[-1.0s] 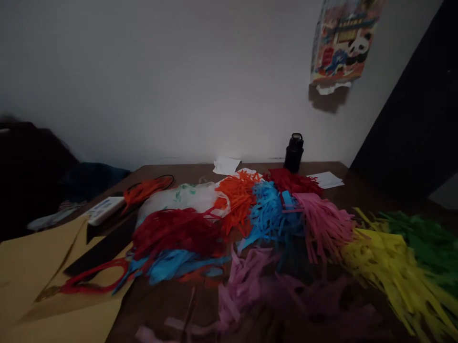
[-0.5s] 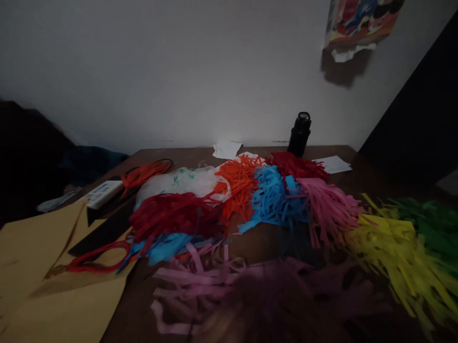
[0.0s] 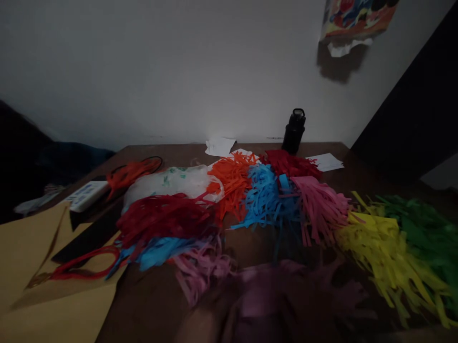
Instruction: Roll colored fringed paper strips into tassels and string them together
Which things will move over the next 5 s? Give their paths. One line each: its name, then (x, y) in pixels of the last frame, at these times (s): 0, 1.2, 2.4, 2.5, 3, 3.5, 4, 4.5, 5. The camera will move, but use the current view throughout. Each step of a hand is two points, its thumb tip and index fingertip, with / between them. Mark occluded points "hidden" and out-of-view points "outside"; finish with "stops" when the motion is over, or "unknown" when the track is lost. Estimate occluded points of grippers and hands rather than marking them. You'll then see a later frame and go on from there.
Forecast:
left hand: (232, 299)/(247, 283) (226, 299)/(228, 292) (243, 286)/(252, 285) (245, 297)/(255, 296) (235, 296)/(243, 289) (238, 293)/(250, 287) (246, 303)/(253, 308) (237, 292)/(239, 286) (252, 299)/(257, 295)

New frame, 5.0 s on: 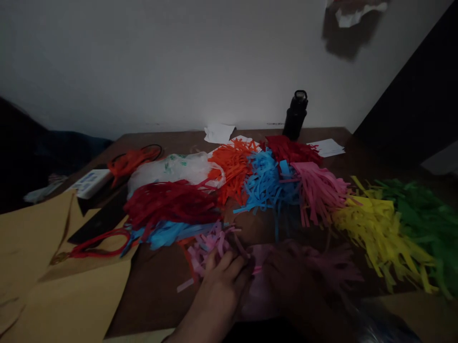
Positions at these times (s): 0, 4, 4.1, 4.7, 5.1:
pink fringed tissue paper: (258, 270) (232, 264) (241, 269) (251, 277) (251, 277)
left hand: (253, 270)/(258, 268) (225, 234)/(230, 236) (242, 248)/(244, 244) (243, 253)/(253, 249) (243, 253)/(253, 248)

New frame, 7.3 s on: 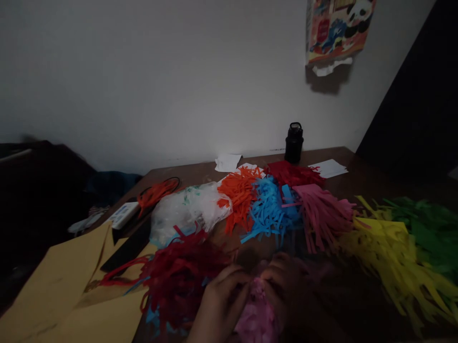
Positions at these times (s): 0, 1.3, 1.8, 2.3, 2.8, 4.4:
pink fringed tissue paper: (256, 307) (252, 308) (251, 294) (239, 296) (224, 275) (190, 218)
left hand: (248, 285)/(255, 287) (246, 285)/(255, 290) (242, 274)/(243, 285) (223, 260)/(223, 267) (182, 249)/(181, 254) (278, 336)/(288, 318)
right hand: (266, 279)/(265, 291) (264, 283)/(263, 293) (282, 326)/(275, 305) unknown

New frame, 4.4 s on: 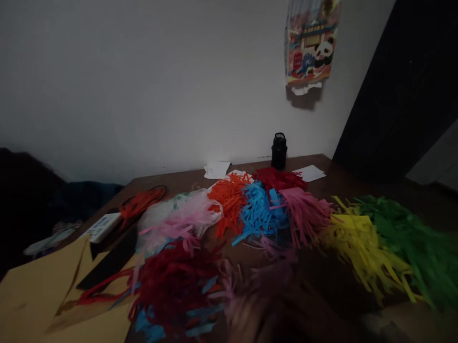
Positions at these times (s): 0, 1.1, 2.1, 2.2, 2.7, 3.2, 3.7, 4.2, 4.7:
pink fringed tissue paper: (272, 281) (285, 301) (261, 303) (260, 306) (268, 309) (267, 310) (267, 312) (259, 315) (269, 315)
left hand: (269, 326)/(277, 308) (251, 305)/(271, 285) (252, 308)/(255, 304) (246, 327)/(249, 312) (262, 341)/(269, 332) outside/(268, 330) outside/(268, 332) outside/(252, 337) outside/(267, 334)
right hand: (283, 316)/(274, 304) (322, 295)/(298, 295) (286, 324)/(271, 314) (288, 322)/(273, 314) (279, 320)/(265, 296) (290, 315)/(269, 297) (286, 313)/(271, 300) (281, 327)/(273, 321) (306, 308)/(287, 297)

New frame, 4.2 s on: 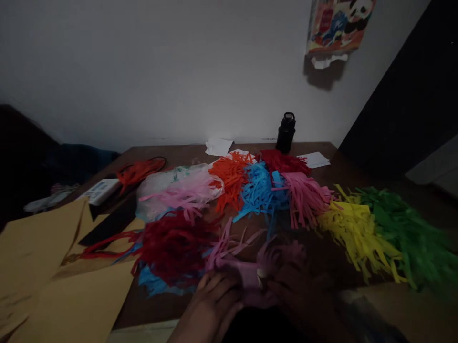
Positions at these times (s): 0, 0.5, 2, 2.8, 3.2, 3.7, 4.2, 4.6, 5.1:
pink fringed tissue paper: (253, 281) (262, 281) (257, 272) (261, 267) (261, 268) (261, 276) (262, 274) (264, 274) (265, 275)
left hand: (239, 302)/(245, 298) (254, 306)/(260, 297) (238, 288)/(241, 298) (256, 284)/(255, 286) (256, 279)/(258, 284) (242, 280)/(248, 282) (243, 269)/(252, 264) (248, 277)/(254, 273) (251, 284)/(259, 275)
right hand: (274, 292)/(266, 287) (297, 279)/(281, 268) (281, 275)/(277, 285) (275, 260)/(274, 262) (273, 282)/(268, 289) (285, 278)/(275, 279) (286, 268)/(278, 266) (288, 280)/(283, 282) (285, 266)/(278, 271)

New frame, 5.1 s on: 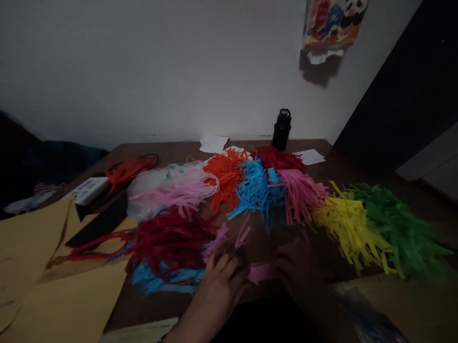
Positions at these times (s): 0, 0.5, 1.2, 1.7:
left hand: (247, 281)/(255, 271) (249, 281)/(256, 276) (237, 272)/(241, 276) (244, 284)/(252, 286)
right hand: (280, 262)/(273, 267) (276, 274)/(269, 278) (280, 263)/(275, 271) (263, 280)/(263, 282)

